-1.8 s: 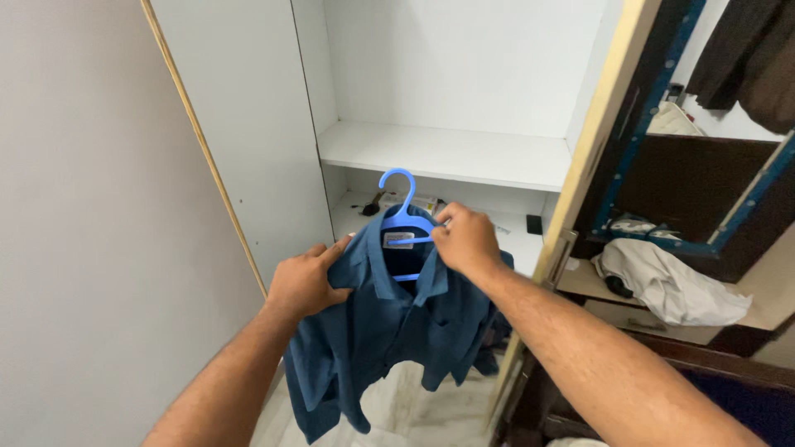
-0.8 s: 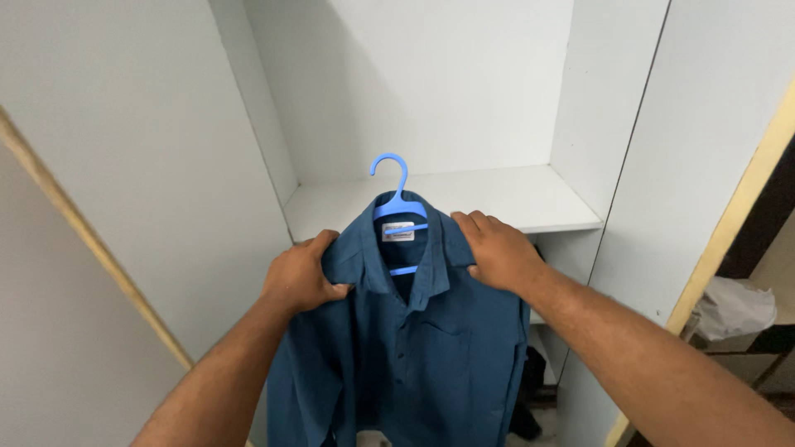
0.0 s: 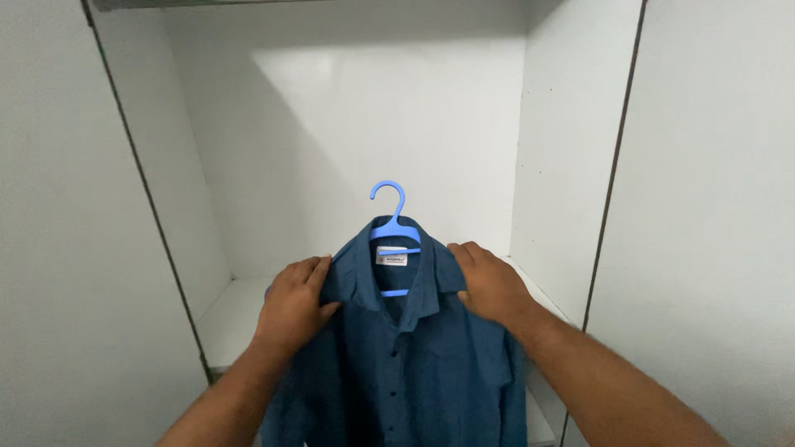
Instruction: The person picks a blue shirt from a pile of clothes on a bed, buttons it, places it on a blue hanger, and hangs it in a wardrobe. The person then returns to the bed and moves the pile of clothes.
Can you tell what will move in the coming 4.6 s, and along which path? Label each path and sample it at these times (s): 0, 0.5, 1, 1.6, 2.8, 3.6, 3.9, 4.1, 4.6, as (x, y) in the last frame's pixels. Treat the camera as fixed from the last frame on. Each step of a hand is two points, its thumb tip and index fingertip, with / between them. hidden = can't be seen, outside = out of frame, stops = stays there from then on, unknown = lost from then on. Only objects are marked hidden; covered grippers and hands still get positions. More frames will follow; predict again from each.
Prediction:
dark blue button-up shirt: (395, 354) (432, 262) (470, 200) (501, 158) (555, 90) (566, 101) (565, 85) (568, 76) (569, 65)
blue plastic hanger: (394, 230) (428, 166) (478, 108) (513, 52) outside outside outside outside outside
left hand: (335, 306)/(328, 253) (381, 219)/(374, 180) (423, 157)/(418, 121) (453, 108)/(454, 77) (518, 28)/outside (509, 58)/(532, 18) (525, 50)/outside (541, 28)/outside (539, 10)/outside
right hand: (460, 295)/(451, 244) (478, 209)/(471, 166) (513, 154)/(513, 111) (556, 95)/(546, 52) outside outside outside outside outside

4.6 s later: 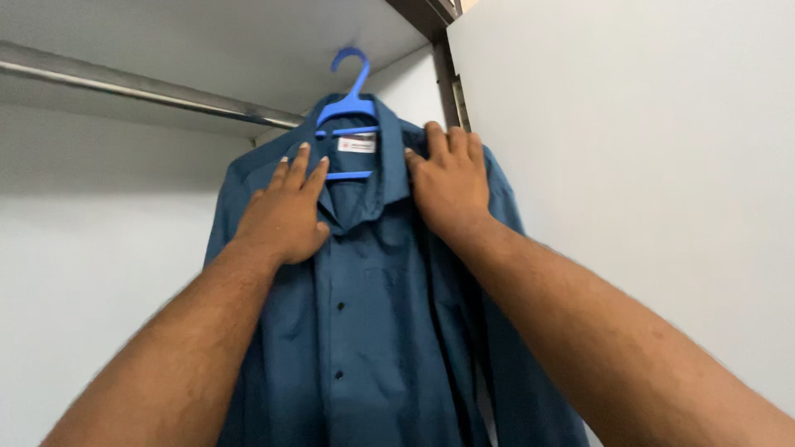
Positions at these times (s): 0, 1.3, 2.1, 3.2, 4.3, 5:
dark blue button-up shirt: (370, 292) (327, 311) (315, 324) (293, 320) (276, 324) (289, 334)
blue plastic hanger: (348, 106) (267, 149) (256, 155) stops
left hand: (320, 232)/(321, 161) (225, 303)/(230, 236) (233, 354)/(243, 288) (373, 395)/(375, 379) (364, 423)/(372, 425) outside
right hand: (415, 167)/(408, 154) (317, 184)/(327, 169) (379, 242)/(380, 199) (347, 335)/(372, 336) (406, 437)/(403, 430) outside

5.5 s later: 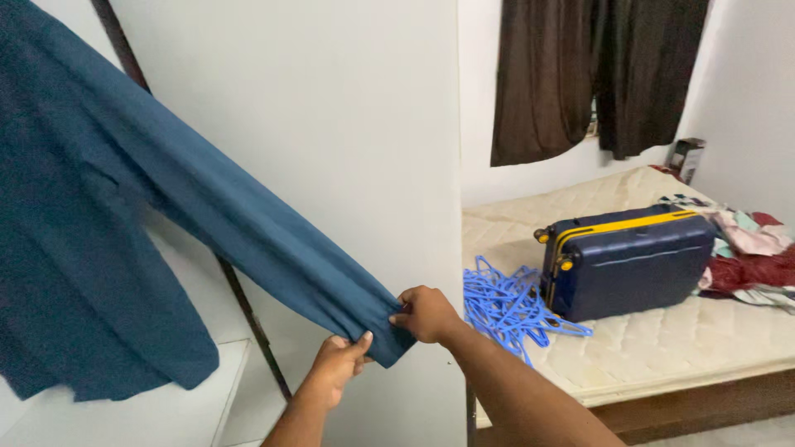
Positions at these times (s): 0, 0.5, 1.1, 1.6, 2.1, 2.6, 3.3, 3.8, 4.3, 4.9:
dark blue button-up shirt: (87, 223) (203, 225) hidden hidden hidden hidden hidden hidden hidden hidden
left hand: (372, 332)/(372, 344) (431, 323)/(431, 328) (551, 343)/(539, 337) (638, 338)/(641, 309) (686, 309)/(693, 277) (663, 262)/(673, 235) (653, 251)/(669, 229) (683, 243)/(697, 220) (746, 241)/(760, 219) (776, 226)/(792, 204)
right hand: (395, 322)/(401, 311) (456, 306)/(461, 305) (648, 346)/(653, 344) outside outside outside outside outside outside outside

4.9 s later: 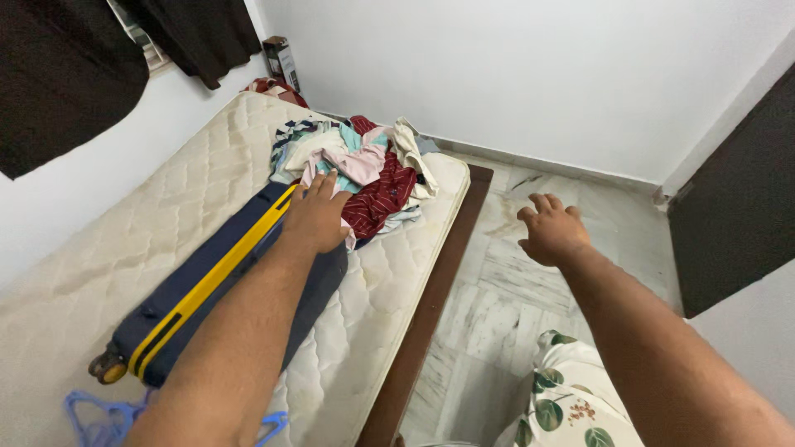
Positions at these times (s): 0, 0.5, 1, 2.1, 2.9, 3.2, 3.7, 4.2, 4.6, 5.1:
light pink garment: (355, 163) (355, 163) (355, 163) (355, 163) (355, 163) (355, 163) (355, 163) (362, 154) (352, 142) (340, 103)
left hand: (347, 234)/(348, 192) (346, 182)/(351, 149) (371, 145)/(371, 115) (351, 109)/(343, 88) (343, 119)/(326, 106) (356, 129)/(337, 119) (379, 147)/(359, 143) (373, 140)/(356, 151) (385, 103)/(385, 111) (345, 63)/(330, 72)
right hand: (523, 244)/(521, 215) (478, 200)/(480, 175) (485, 149)/(484, 128) (441, 96)/(433, 83) (403, 85)/(390, 77) (401, 98)/(387, 91) (413, 126)/(398, 122) (406, 134)/(395, 127) (393, 126)/(386, 99) (360, 79)/(358, 80)

